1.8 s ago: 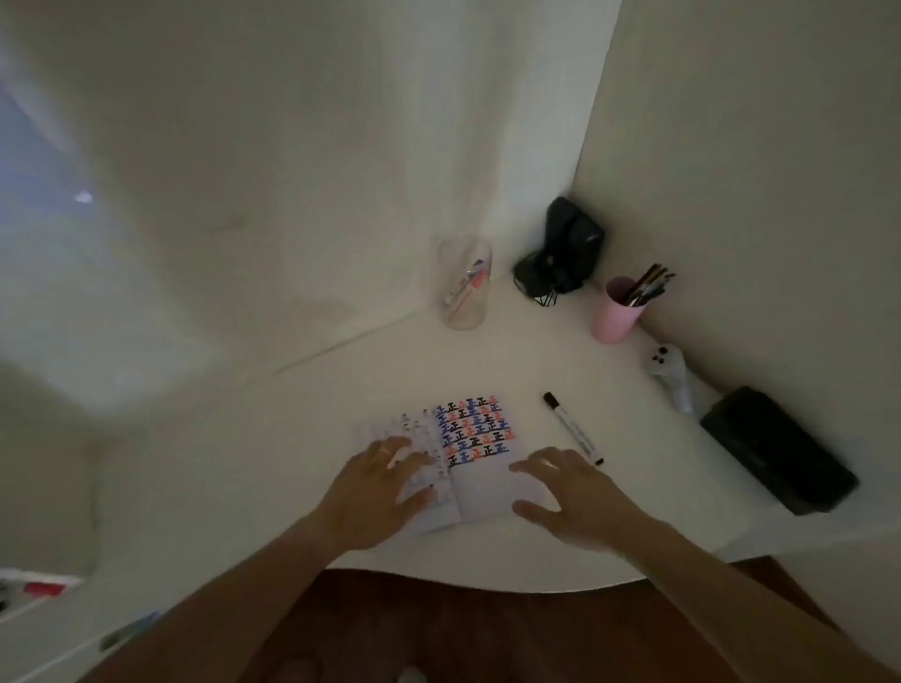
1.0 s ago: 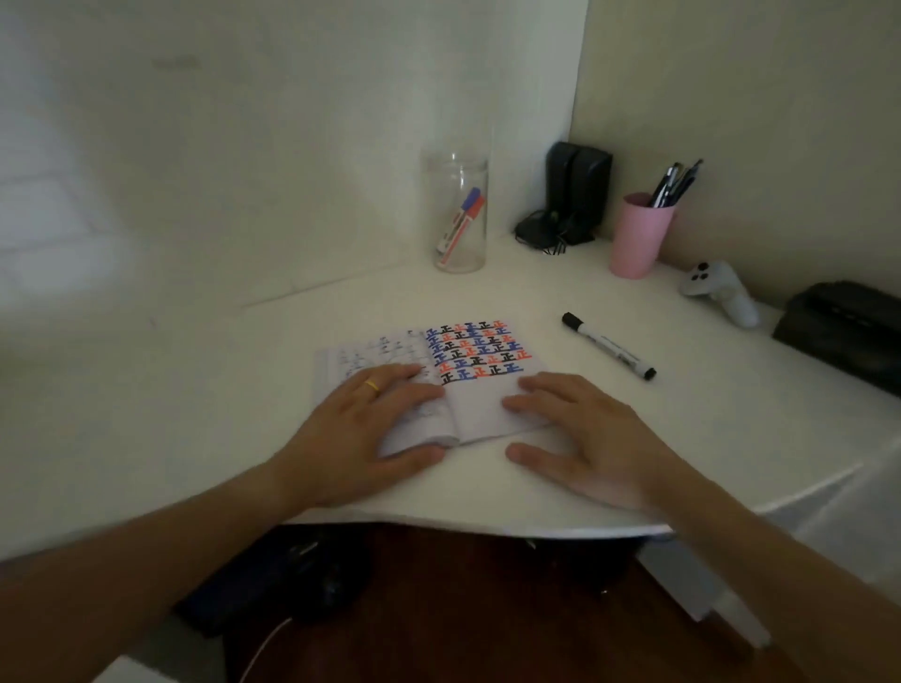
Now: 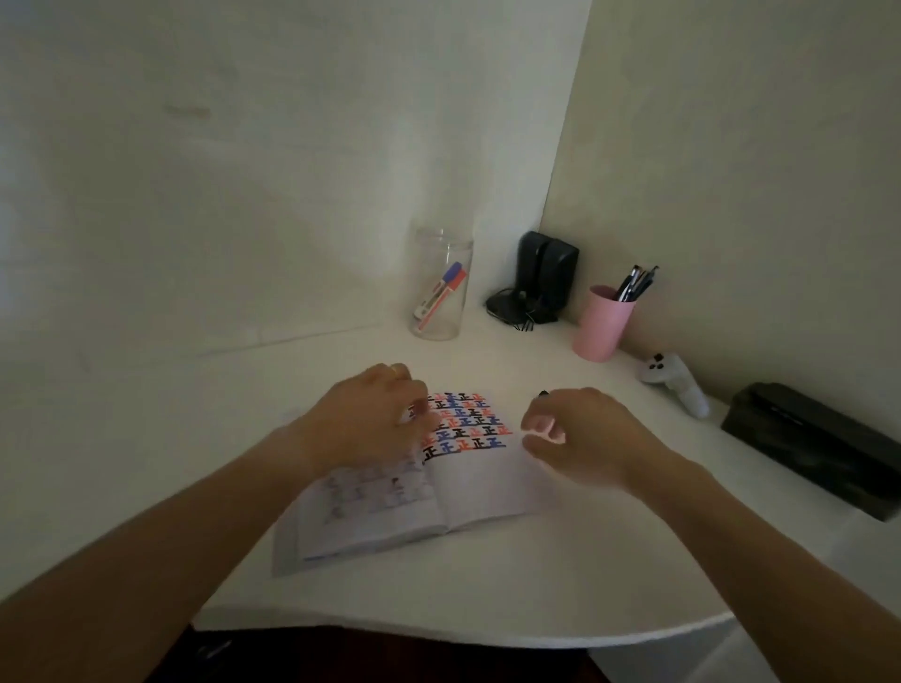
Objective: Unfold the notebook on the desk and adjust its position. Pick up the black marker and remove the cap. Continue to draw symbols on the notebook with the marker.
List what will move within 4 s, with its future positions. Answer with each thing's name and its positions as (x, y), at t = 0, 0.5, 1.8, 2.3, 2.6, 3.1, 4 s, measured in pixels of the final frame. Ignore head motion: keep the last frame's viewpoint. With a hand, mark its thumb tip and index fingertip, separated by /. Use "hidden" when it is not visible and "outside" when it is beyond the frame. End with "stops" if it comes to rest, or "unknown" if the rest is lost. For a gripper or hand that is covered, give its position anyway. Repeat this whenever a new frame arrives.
black marker with white barrel: hidden hidden (519, 375) (521, 368) (551, 371) (563, 394) (566, 407)
black marker cap: (543, 393) hidden (463, 395) (448, 371) (439, 356) (445, 411) (447, 416)
left hand: (438, 416)/(423, 414) (458, 414)/(452, 405) (476, 395)/(461, 400) (478, 391)/(455, 412) (430, 346)/(422, 383) (458, 413)/(438, 412) (460, 420)/(444, 412)
right hand: (525, 436)/(523, 428) (534, 387)/(534, 365) (486, 380)/(473, 389) (491, 369)/(479, 385) (525, 366)/(514, 380) (524, 410)/(523, 412) (526, 425)/(527, 430)

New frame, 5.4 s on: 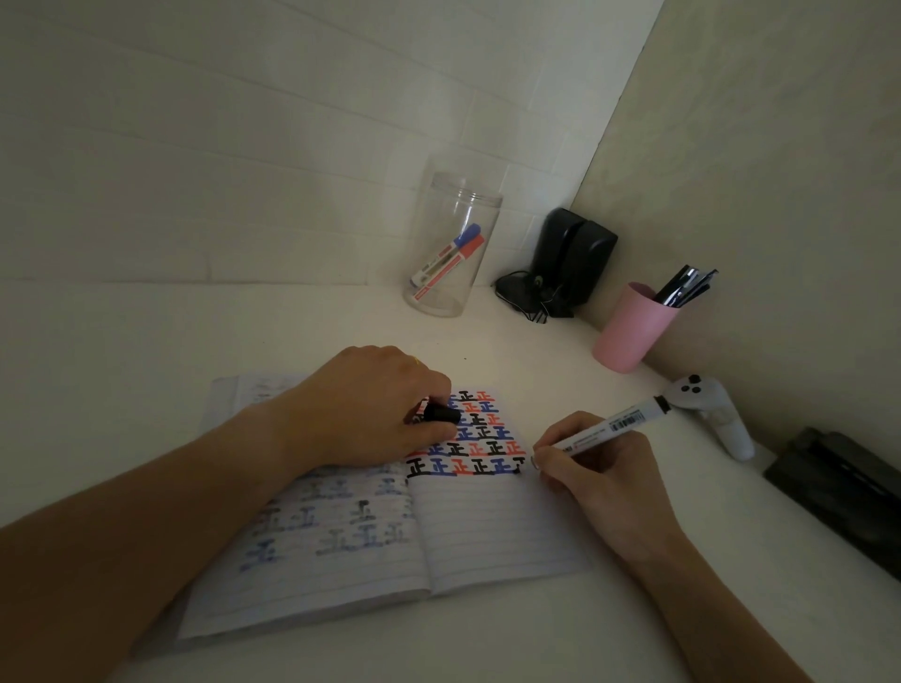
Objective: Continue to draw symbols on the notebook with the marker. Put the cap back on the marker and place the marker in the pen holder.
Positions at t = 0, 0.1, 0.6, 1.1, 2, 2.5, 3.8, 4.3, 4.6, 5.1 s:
black marker with white barrel: (598, 432) (600, 431) (610, 423) (542, 355) (514, 360) (501, 366) (499, 148) (456, 275) stops
black marker cap: (442, 413) (443, 414) (441, 412) (436, 373) (443, 342) (426, 344) (531, 99) (497, 187) (481, 228) (481, 228)
left hand: (466, 425)/(444, 412) (466, 425)/(445, 411) (464, 421)/(441, 410) (453, 379)/(454, 368) (435, 342)/(439, 327) (425, 315)/(419, 344) (380, 316)/(351, 327) (387, 318)/(361, 331) (389, 327)/(363, 335) (367, 520)/(335, 455)
right hand: (537, 456)/(538, 460) (542, 454)/(542, 460) (552, 448)/(558, 455) (542, 334)/(518, 320) (534, 352)/(518, 344) (521, 360)/(502, 343) (513, 121)/(541, 89) (488, 182)/(483, 191) (492, 226)/(486, 236) (520, 518)/(529, 483)

